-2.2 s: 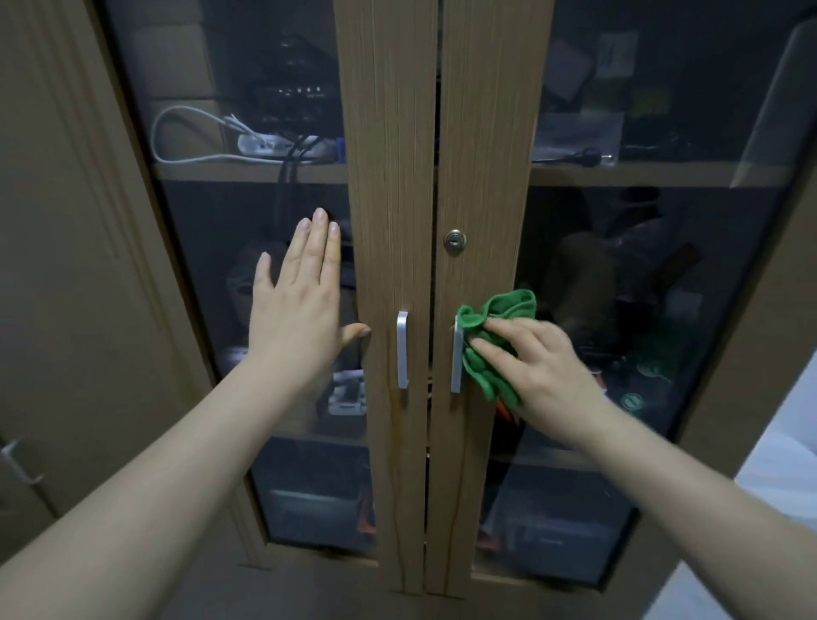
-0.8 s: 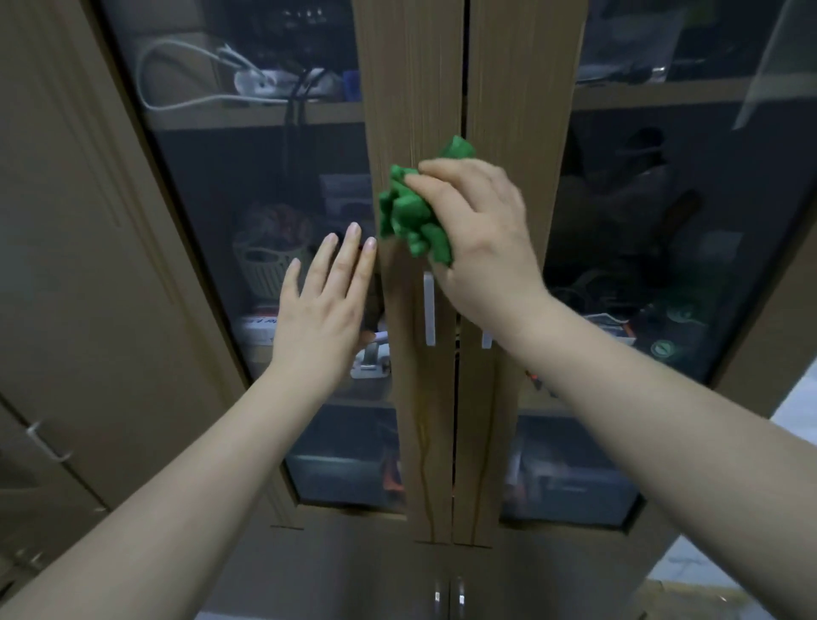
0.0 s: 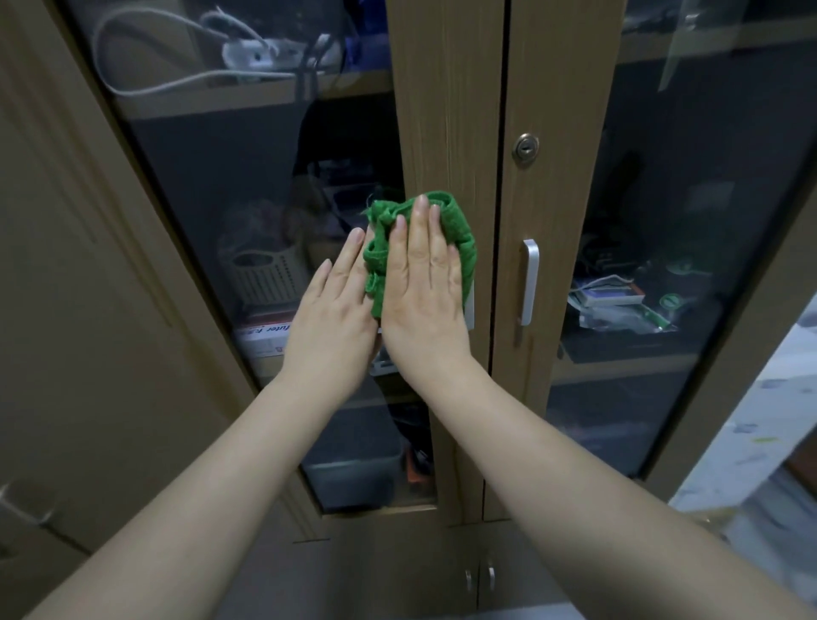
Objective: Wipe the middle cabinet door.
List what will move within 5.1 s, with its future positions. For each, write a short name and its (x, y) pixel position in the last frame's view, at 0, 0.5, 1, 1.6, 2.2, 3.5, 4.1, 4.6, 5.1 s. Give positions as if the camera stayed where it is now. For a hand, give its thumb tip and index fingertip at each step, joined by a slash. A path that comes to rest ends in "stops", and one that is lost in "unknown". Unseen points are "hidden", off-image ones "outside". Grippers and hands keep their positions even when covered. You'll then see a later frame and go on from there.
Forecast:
green cleaning cloth: (419, 249) (423, 315) (478, 262) (473, 269) (612, 281) (582, 348) (537, 269) (526, 339) (528, 333)
left hand: (383, 320)/(376, 250) (371, 359)/(381, 291) (414, 378)/(402, 297) (407, 384)/(400, 303) (408, 388)/(402, 302) (404, 395)/(407, 305) (425, 404)/(408, 317) (426, 424)/(410, 358) (440, 429)/(420, 367)
right hand: (394, 280)/(418, 215) (416, 351)/(417, 295) (493, 283)/(496, 225) (455, 309)/(508, 244) (614, 286)/(645, 239) (601, 333)/(577, 324) (526, 307)/(517, 255) (491, 381)/(489, 328) (472, 357)/(497, 310)

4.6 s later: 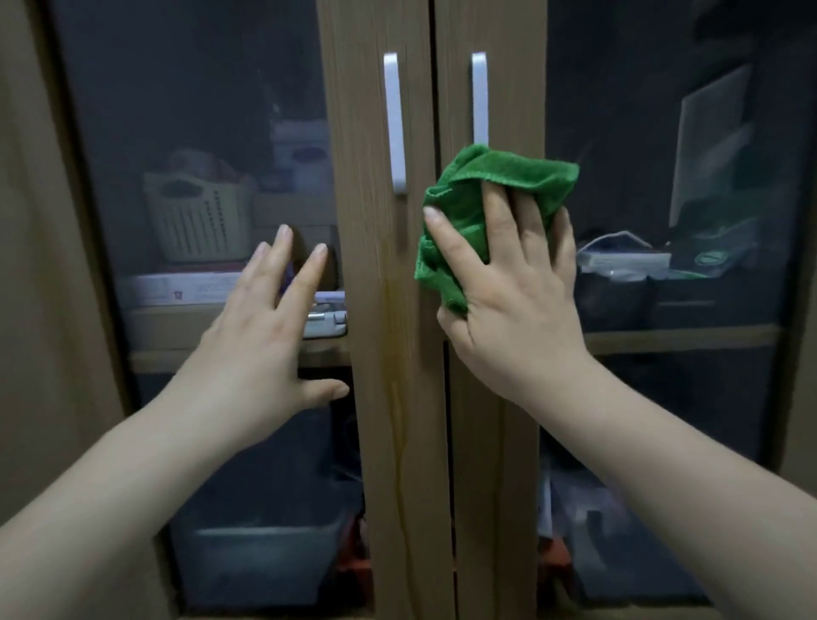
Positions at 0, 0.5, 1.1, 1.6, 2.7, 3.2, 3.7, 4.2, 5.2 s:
green cleaning cloth: (488, 217) (490, 207) (485, 384) (366, 333) (423, 333) (470, 406) (433, 434) (439, 535) (469, 609)
left hand: (347, 394)/(316, 240) (373, 420)/(334, 267) (368, 418)/(334, 268) (365, 427)/(319, 271) (354, 425)/(318, 277) (366, 536)/(346, 422) (348, 546)/(346, 461) (321, 548)/(346, 461) outside/(345, 528)
right hand: (440, 297)/(436, 210) (411, 252)/(443, 172) (494, 432)/(457, 399) (350, 394)/(330, 315) (393, 382)/(382, 305) (459, 452)/(435, 390) (405, 473)/(397, 415) (470, 573)/(419, 558) outside

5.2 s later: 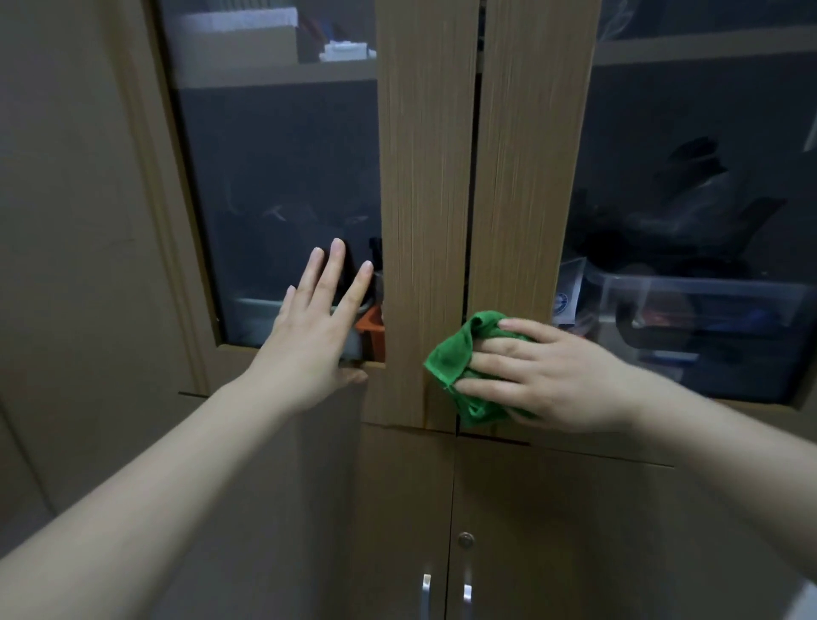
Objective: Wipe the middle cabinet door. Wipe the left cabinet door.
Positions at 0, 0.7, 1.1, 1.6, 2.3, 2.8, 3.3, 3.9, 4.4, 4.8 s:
green cleaning cloth: (475, 366) (429, 369) (467, 300) (384, 393) (459, 396) (540, 399) (385, 392) (502, 416) (443, 471) (424, 469)
left hand: (368, 377)/(362, 260) (365, 374)/(362, 259) (362, 374)/(361, 261) (311, 345)/(363, 262) (364, 375)/(362, 261) (368, 376)/(360, 261) (328, 358)/(360, 261) (373, 369)/(361, 263) (410, 438)/(412, 441) (373, 421)/(368, 437)
right hand: (500, 395)/(459, 369) (448, 406)/(410, 377) (453, 338)/(436, 300) (386, 436)/(356, 402) (485, 445)/(452, 408) (550, 444)/(511, 395) (402, 436)/(371, 408) (504, 401)/(491, 361) unknown

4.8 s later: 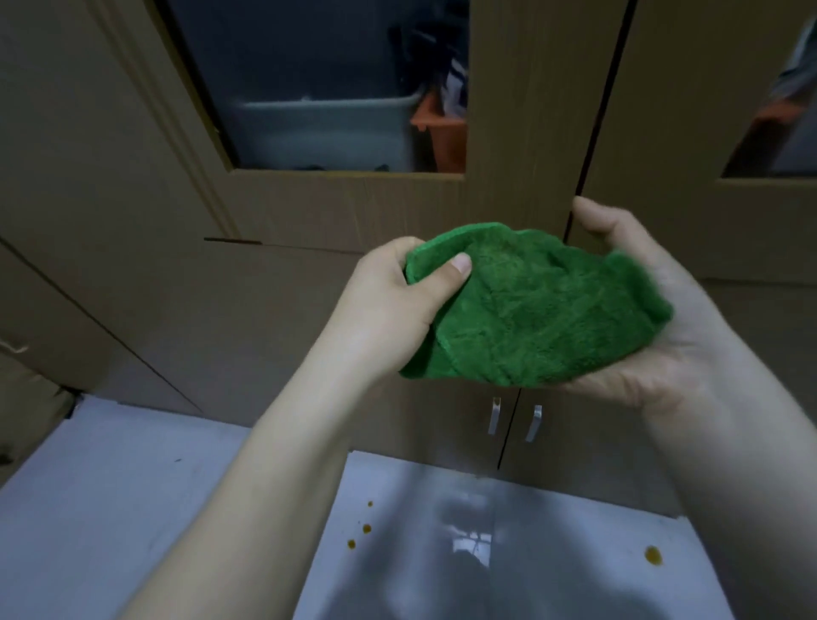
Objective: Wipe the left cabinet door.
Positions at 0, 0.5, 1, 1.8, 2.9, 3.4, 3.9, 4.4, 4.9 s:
green cleaning cloth: (534, 307) outside hidden hidden hidden hidden hidden hidden hidden
left hand: (462, 250)/(450, 273) outside unknown

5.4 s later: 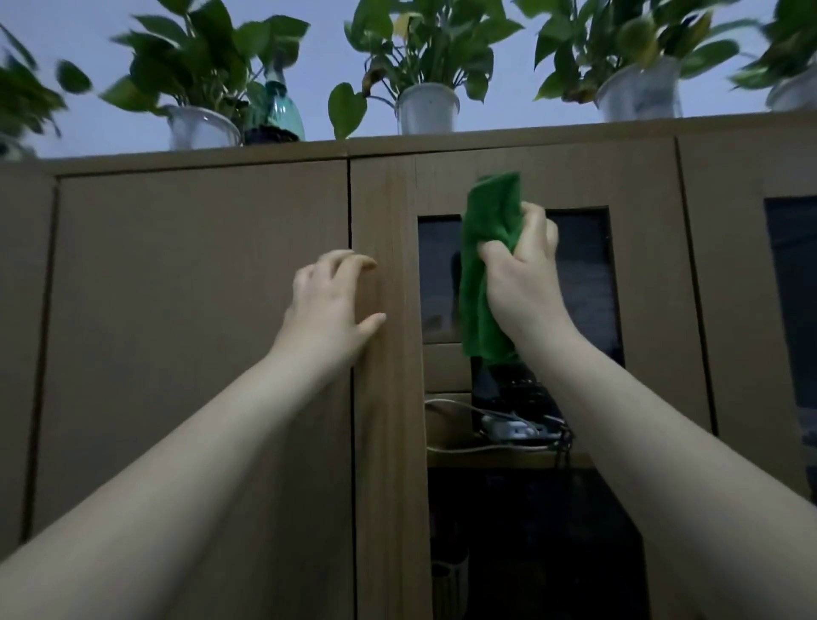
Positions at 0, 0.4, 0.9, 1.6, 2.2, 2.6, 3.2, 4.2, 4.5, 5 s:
green cleaning cloth: (490, 266) (471, 209) (410, 159) (374, 175) (367, 271) (350, 222) (372, 266) (336, 337) (342, 434) (366, 384)
left hand: (385, 312)/(372, 261) (345, 281)/(305, 199) (329, 337)/(303, 219) (328, 338)/(302, 220) (319, 345)/(283, 228) (320, 356)/(286, 243) (325, 438)/(296, 306) (326, 489)/(290, 357) (314, 486)/(279, 371) (323, 573)/(290, 432)
right hand: (494, 243)/(494, 216) (515, 153)/(491, 145) (371, 179)/(377, 162) (352, 214)/(356, 190) (384, 301)/(358, 281) (332, 262)/(333, 232) (357, 305)/(349, 261) (329, 383)/(313, 336) (354, 484)/(338, 451) (355, 432)/(347, 382)

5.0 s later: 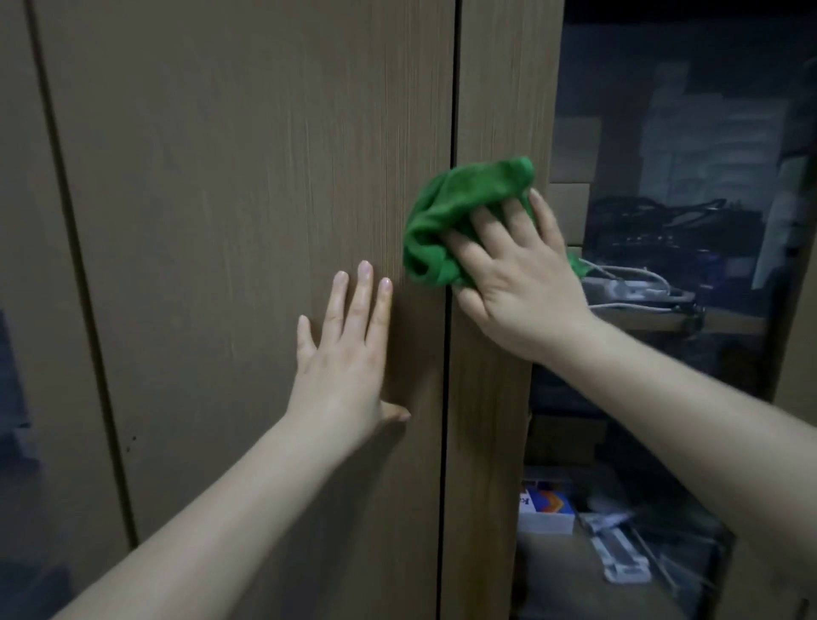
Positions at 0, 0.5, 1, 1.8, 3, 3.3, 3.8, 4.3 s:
green cleaning cloth: (470, 224) (492, 338) (409, 319) (447, 432) (482, 394) (458, 428) (503, 503) (451, 577)
left hand: (414, 419)/(376, 277) (407, 424)/(375, 286) (385, 445)/(367, 326) (388, 510)/(388, 394) (415, 538)/(393, 423) (413, 533)/(387, 424) (418, 578)/(376, 473) outside/(388, 568)
right hand: (454, 280)/(443, 221) (527, 372)/(486, 337) (387, 373)/(394, 310) (439, 473)/(427, 434) (488, 455)/(466, 398) (441, 477)/(442, 428) (497, 545)/(476, 485) (432, 614)/(427, 562)

